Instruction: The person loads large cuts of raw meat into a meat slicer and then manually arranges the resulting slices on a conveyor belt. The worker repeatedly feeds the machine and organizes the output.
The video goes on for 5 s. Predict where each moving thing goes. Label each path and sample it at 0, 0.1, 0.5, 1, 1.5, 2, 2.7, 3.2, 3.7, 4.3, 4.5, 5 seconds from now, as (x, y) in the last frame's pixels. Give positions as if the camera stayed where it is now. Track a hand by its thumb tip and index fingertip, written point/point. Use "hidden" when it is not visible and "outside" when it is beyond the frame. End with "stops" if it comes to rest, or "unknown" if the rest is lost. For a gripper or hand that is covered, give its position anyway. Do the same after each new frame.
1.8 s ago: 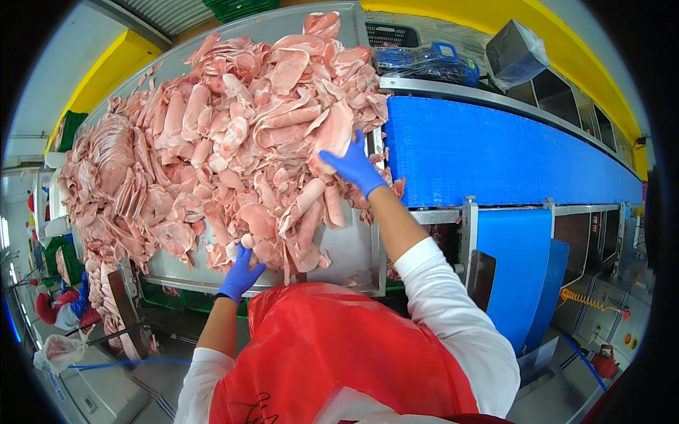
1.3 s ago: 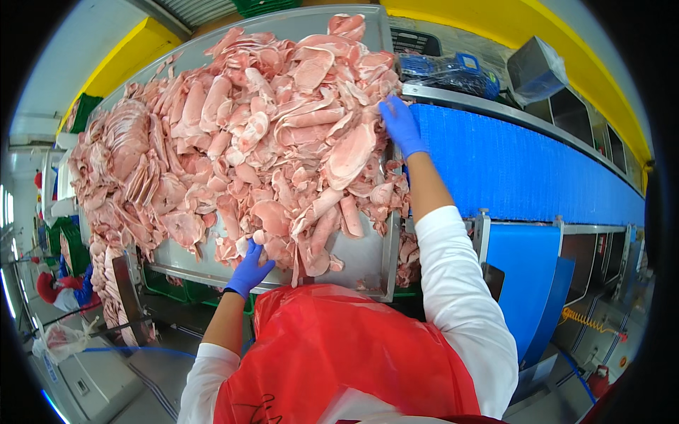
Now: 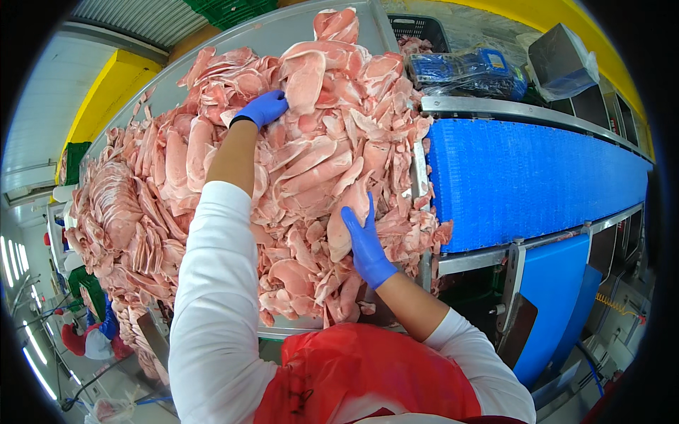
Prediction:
bunch of raw meat slices: (334, 182) (329, 180) (314, 173) (319, 182) (361, 163) (258, 188) (72, 275) (76, 299) (80, 293) (91, 283) (91, 283) hidden
left hand: (289, 101)/(286, 96) (282, 106)/(282, 103) (281, 116)/(289, 118) (315, 164)/(295, 155) (353, 215)/(332, 200) (201, 286)/(190, 268) (80, 290)/(87, 286) (84, 272)/(78, 289) (87, 280)/(81, 291) (89, 267)/(81, 272) (151, 274)/(134, 263) (361, 322)/(376, 310)
right hand: (345, 211)/(365, 194) (338, 210)/(360, 192) (322, 193)/(348, 179) (337, 193)/(351, 173) (372, 205)/(353, 189) (286, 208)/(270, 194) (79, 271)/(80, 245) (87, 284)/(75, 270) (128, 292)/(117, 274) (262, 308)/(270, 288) (327, 296)/(333, 282) (396, 177)/(419, 150)

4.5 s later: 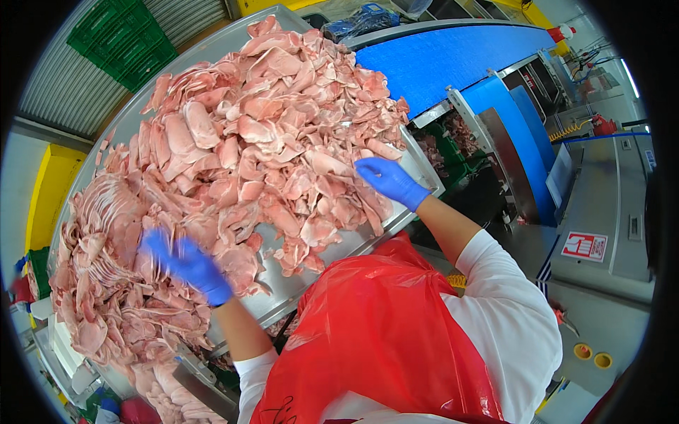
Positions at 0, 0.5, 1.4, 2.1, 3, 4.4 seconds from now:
stack of broad raw meat slices: (271, 58) (271, 58) (268, 56) (267, 56) (236, 161) hidden
left hand: (182, 235)/(157, 231) (394, 213)/(398, 197) (314, 263)/(275, 277) (319, 252)/(271, 267) (238, 207)/(243, 170) (275, 239)/(276, 225)
right hand: (360, 172)/(357, 165) (352, 94)/(357, 75) (283, 32)/(285, 29) (278, 47)/(269, 51) (272, 145)/(247, 141) (351, 202)/(349, 182)

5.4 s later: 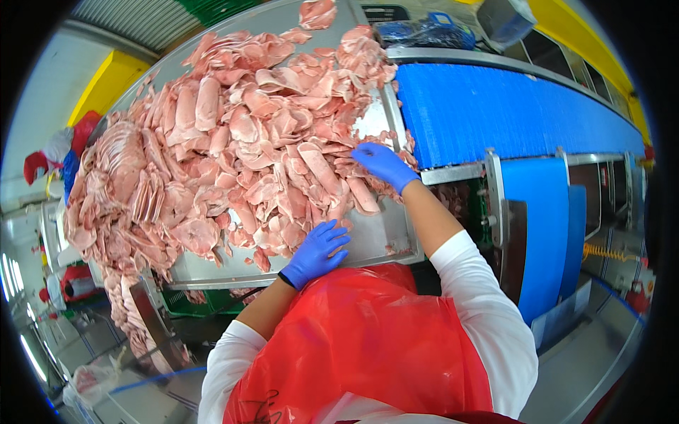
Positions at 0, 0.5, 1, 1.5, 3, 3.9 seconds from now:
handful of raw meat slices: (334, 104) (334, 104) (341, 94) (281, 41) (95, 276) (85, 237)
left hand: (343, 252)/(348, 237) (318, 83)/(306, 71) (345, 90)/(335, 89) (258, 48)/(253, 37) (88, 298)/(81, 289) (110, 260)/(105, 261)
right hand: (354, 153)/(355, 154) (370, 94)/(366, 108) (345, 95)/(343, 98) (278, 58)/(294, 37) (216, 160)/(231, 129) (341, 187)/(349, 175)

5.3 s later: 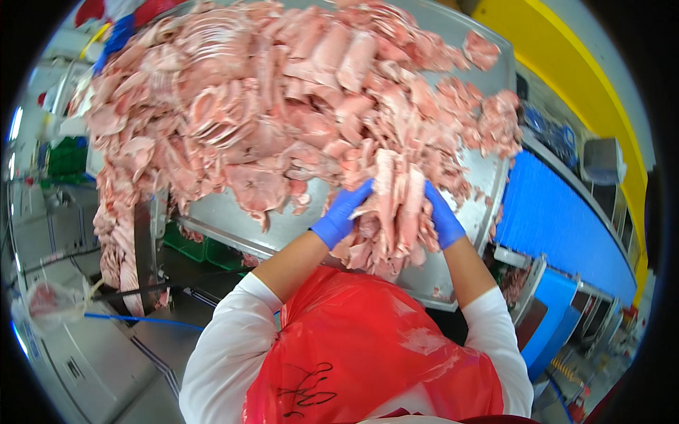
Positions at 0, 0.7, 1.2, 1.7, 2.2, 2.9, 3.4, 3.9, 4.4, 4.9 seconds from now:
bunch of curled raw meat slices: (395, 201) (264, 77) (103, 86) (101, 102) (116, 91) (112, 106) (112, 106) hidden hidden hidden
small heap of raw meat slices: (499, 122) (499, 122) (499, 122) (499, 122) (499, 122) (499, 122) (499, 122) (497, 112) (455, 122) (445, 126)
left hand: (372, 181)/(379, 172) (181, 114)/(193, 93) (104, 103)/(95, 91) (113, 81)/(92, 90) (126, 80)/(106, 76) (355, 271)/(381, 260) (363, 217)/(363, 189) (363, 216)/(362, 193) (360, 206)/(355, 183) (369, 199)/(365, 176)
right hand: (423, 176)/(403, 176) (281, 56)/(271, 49) (77, 69)/(90, 55) (210, 112)/(222, 82) (400, 197)/(421, 178) (365, 234)/(388, 216) (482, 165)/(487, 157) (481, 103)/(499, 99) (431, 139)/(439, 124) (437, 270)/(446, 261)

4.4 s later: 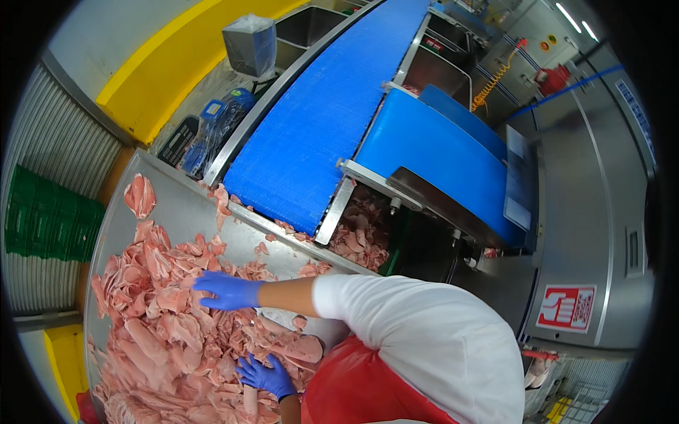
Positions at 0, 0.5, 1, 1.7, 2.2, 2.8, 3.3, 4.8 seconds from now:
small heap of raw meat slices: (191, 273) (194, 288) (194, 288) hidden hidden hidden hidden hidden
left hand: (268, 356)/(249, 355) (263, 347)/(243, 346) (256, 338)/(234, 331) (475, 375)/(474, 361) (485, 372)/(481, 361) (523, 353)/(517, 348) (539, 339)/(532, 338) (551, 351)/(550, 342)
right hand: (204, 305)/(194, 288) (329, 314)/(325, 297) (414, 356)/(413, 344) (422, 406)/(417, 406) (445, 404)/(438, 402) (501, 382)/(494, 381) (526, 380)/(518, 376) (540, 364)/(537, 359)

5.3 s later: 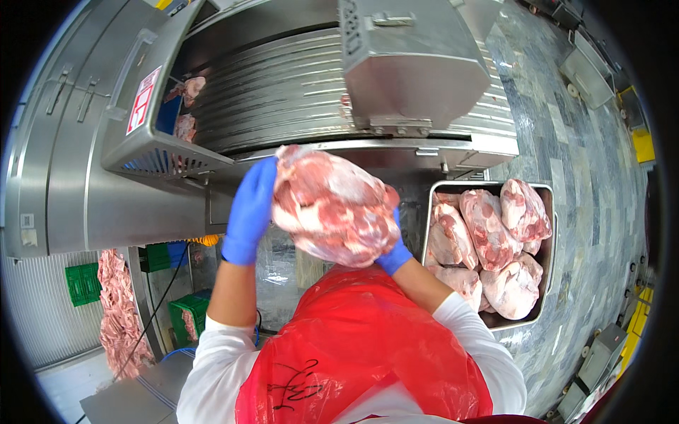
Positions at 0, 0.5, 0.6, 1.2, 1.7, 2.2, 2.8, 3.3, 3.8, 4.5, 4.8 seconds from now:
large cut of raw pork: (333, 207) (272, 108) (268, 102) (257, 73) (255, 46) (263, 58) (305, 36) (305, 38) (305, 38) hidden hidden
left hand: (270, 168)/(277, 161) (278, 88)/(259, 71) (272, 85)/(252, 70) (296, 73)/(264, 57) (266, 56)/(244, 44) (211, 68)/(206, 70) (266, 57)/(262, 57) (355, 188)/(365, 189) (425, 214)/(427, 217) (502, 183)/(499, 189) (508, 186)/(505, 187)
right hand: (375, 205)/(366, 192) (316, 139)/(298, 151) (315, 124)/(301, 137) (440, 181)/(431, 178) (504, 144)/(511, 142) (509, 136)/(519, 137) (516, 144)/(524, 146) (410, 264)/(418, 258) (497, 263)/(497, 259) (543, 226)/(536, 224) (543, 230)/(534, 223)

